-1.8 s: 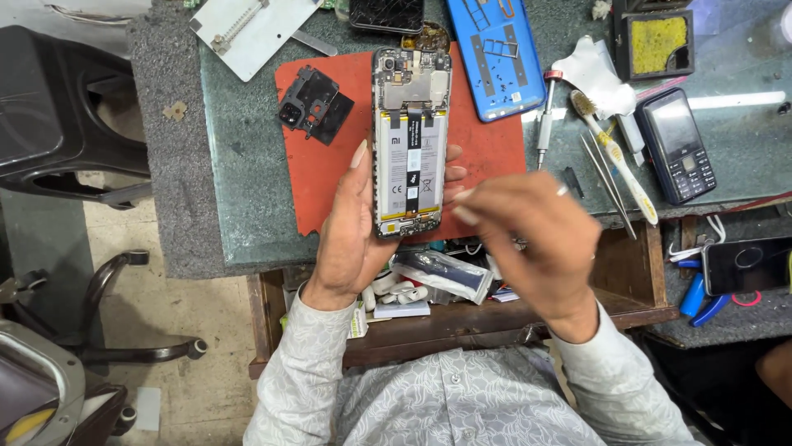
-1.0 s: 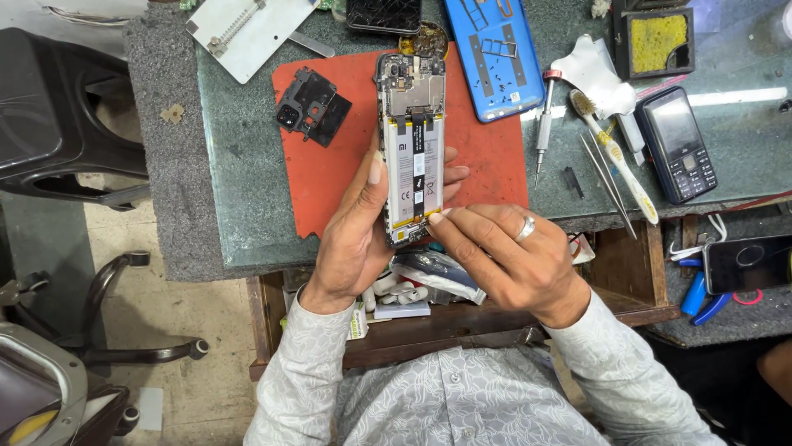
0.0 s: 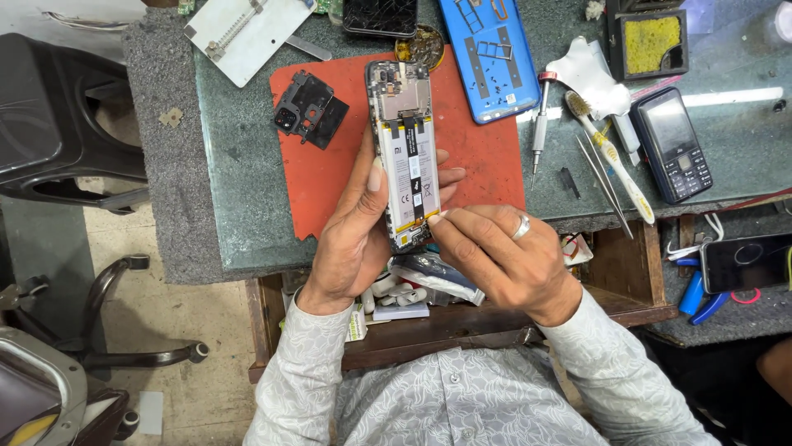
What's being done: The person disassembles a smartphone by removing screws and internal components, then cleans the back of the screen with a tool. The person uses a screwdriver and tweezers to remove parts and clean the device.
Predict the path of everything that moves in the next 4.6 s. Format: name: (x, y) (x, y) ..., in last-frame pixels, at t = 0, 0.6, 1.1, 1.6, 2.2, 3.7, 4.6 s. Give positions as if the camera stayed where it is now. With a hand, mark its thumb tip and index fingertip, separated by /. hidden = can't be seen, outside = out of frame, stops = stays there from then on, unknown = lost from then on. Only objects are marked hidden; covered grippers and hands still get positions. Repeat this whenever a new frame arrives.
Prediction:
smartphone chassis with battery and silver plate: (405, 155) (420, 149) (427, 171) (458, 163) (626, 135) (498, 194) (439, 187)
green-backed phone display with flex cable: hidden hidden (399, 182) (393, 176) (352, 164) (260, 40) (249, 89)
left hand: (371, 169)/(391, 108) (443, 210)/(405, 118) (435, 238)/(420, 140) (419, 238)/(393, 121) (341, 206)/(368, 132) (253, 64)/outside (446, 231)/(415, 153)
right hand: (445, 230)/(442, 218) (440, 245)/(460, 168) (450, 262)/(497, 147) (456, 265)/(511, 155) (612, 227)/(594, 144) (576, 183)/(501, 182) (619, 199)/(643, 200)

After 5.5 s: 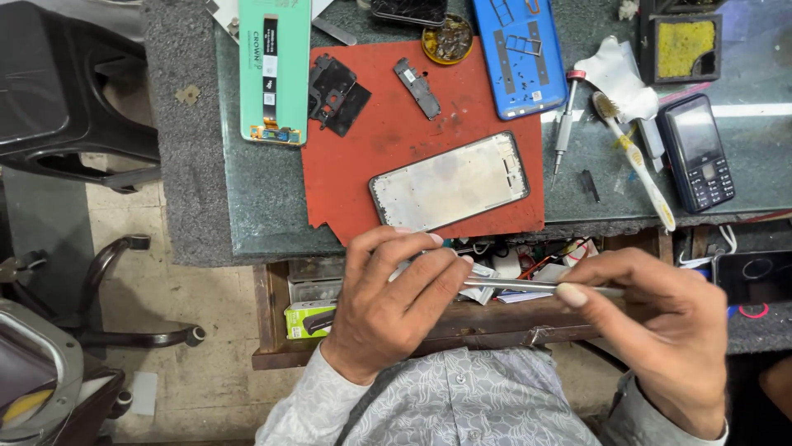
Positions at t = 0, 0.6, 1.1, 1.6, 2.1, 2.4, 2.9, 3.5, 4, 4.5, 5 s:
metal tweezers: (544, 286) (555, 283) (514, 248) (446, 233) (424, 225) (424, 225) (455, 214) (466, 230) (481, 222) (460, 235) (456, 230)
left hand: (460, 280)/(464, 263) (456, 299)/(456, 284) (413, 257)/(358, 191) (427, 254)/(356, 176) (418, 254)/(358, 177) (417, 255)/(362, 176) (424, 244)/(363, 180) (427, 247)/(365, 190) stops
right hand: (570, 293)/(571, 280) (515, 294)/(512, 286) (487, 243)/(487, 227) (421, 219)/(427, 207) (405, 217)/(404, 199) (406, 219)/(402, 199) (429, 203)/(434, 195) (448, 205)/(455, 195) (465, 197)/(468, 189) (446, 216)/(447, 205) (436, 220)/(439, 211)

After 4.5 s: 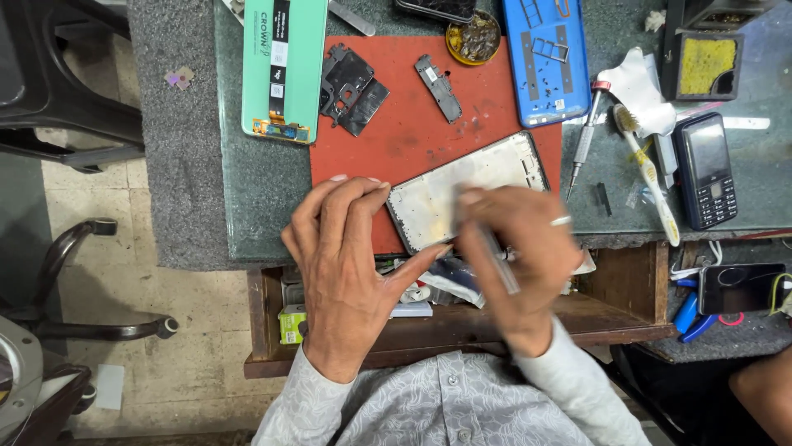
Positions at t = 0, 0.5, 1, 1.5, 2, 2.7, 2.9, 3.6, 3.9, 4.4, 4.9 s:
metal tweezers: (488, 243) (485, 238) (442, 254) (444, 248) (454, 266) (465, 282) (464, 281) (459, 277) (451, 260) (451, 267) (447, 269)
left hand: (446, 253)/(384, 191) (445, 251)/(383, 189) (431, 253)/(383, 192) (420, 260)/(382, 188) stops
right hand: (467, 220)/(472, 209) (459, 225)/(465, 216) (420, 235)/(424, 222) (418, 234)/(420, 217) (423, 254)/(423, 240) (433, 269)/(428, 250) (431, 266)/(429, 250) (427, 257)/(425, 241) (424, 248)/(422, 232) (422, 248)/(418, 233) (417, 245)/(413, 226)

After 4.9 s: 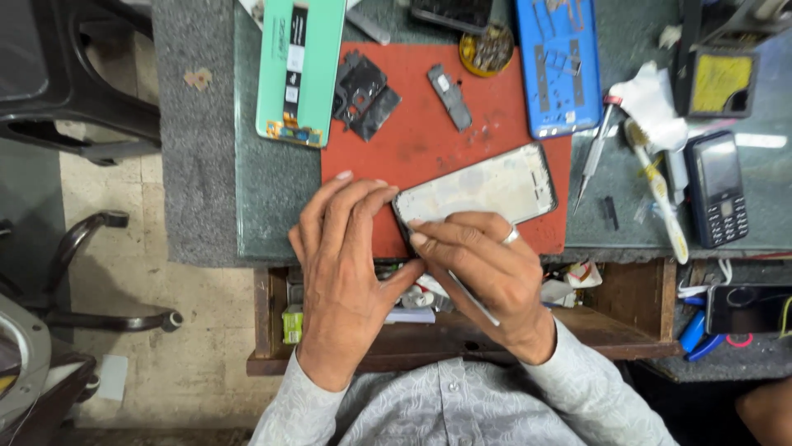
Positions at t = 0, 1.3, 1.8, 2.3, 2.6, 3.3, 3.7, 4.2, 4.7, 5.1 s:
metal tweezers: (453, 278) hidden hidden hidden (562, 230) (535, 285) (546, 264) (544, 259) (533, 270) (531, 269)
left hand: (422, 269)/(390, 190) (441, 264)/(389, 193) (441, 266)/(387, 192) (440, 259)/(386, 190) (441, 261)/(392, 187) (424, 282)/(414, 282) (375, 273)/(347, 282) (173, 263)/(129, 265) (378, 241)/(317, 202) (442, 268)/(378, 184)

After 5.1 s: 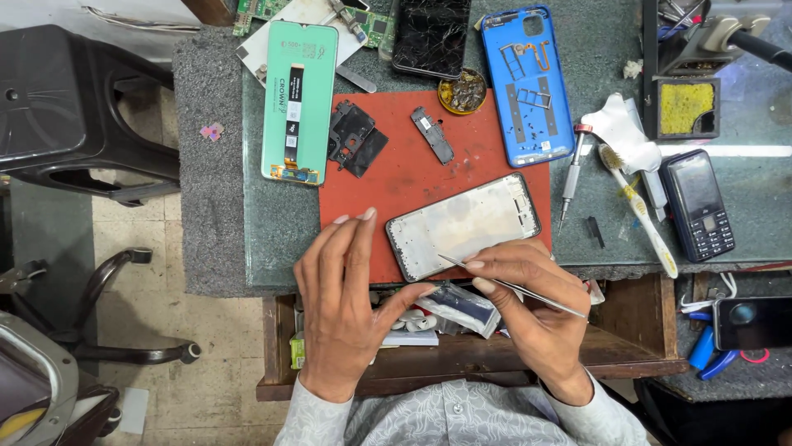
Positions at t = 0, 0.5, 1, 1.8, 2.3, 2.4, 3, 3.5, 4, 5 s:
metal tweezers: (512, 286) (511, 281) (498, 286) (452, 280) (441, 272) (441, 271) (439, 272) (442, 274) (442, 268) (564, 229)
left hand: (432, 289)/(368, 215) (436, 287)/(376, 222) (433, 282)/(379, 217) (425, 287)/(383, 217) (423, 287)/(383, 217) (423, 287)/(383, 217) (421, 287)/(383, 217) (421, 289)/(385, 219) (420, 285)/(382, 216) (427, 278)/(379, 217)
right hand: (477, 283)/(477, 268) (475, 282)/(479, 269) (467, 282)/(469, 266) (427, 274)/(424, 257) (421, 266)/(417, 249) (421, 264)/(417, 244) (420, 264)/(416, 246) (418, 259)/(419, 248) (421, 256)/(422, 242) (538, 205)/(548, 204)

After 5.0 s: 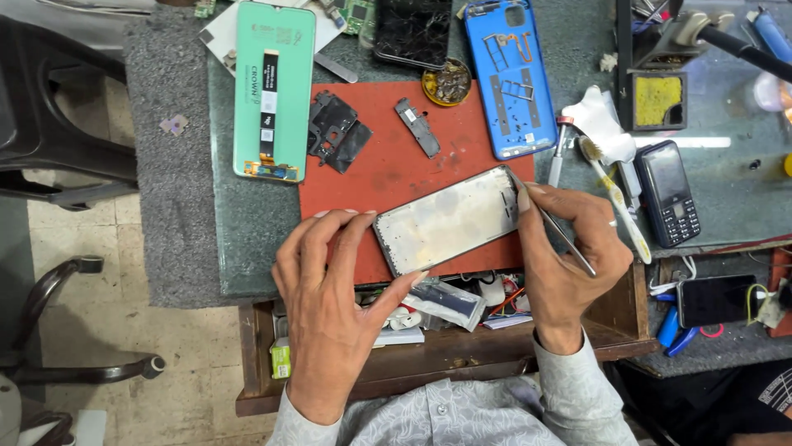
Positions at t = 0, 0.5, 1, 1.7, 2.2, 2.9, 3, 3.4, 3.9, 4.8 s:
smartphone chassis with battery and silver plate: (448, 223) (455, 221) (464, 220) stops
metal tweezers: (553, 224) (566, 270) (570, 280) (559, 260) (547, 268) (548, 273) (536, 249) (537, 250) (530, 246) (539, 235)
left hand: (418, 279)/(367, 219) (424, 276)/(368, 219) (483, 265)/(432, 182) (487, 256)/(454, 187) stops
right hand: (526, 201)/(537, 200) (541, 239)/(556, 240) (545, 247)/(558, 250) (538, 227)/(549, 225) (533, 235)/(545, 231) (535, 234)/(544, 231) (525, 216)/(534, 211) (526, 219)/(535, 213) (521, 215)/(526, 211) (518, 208)/(526, 203)

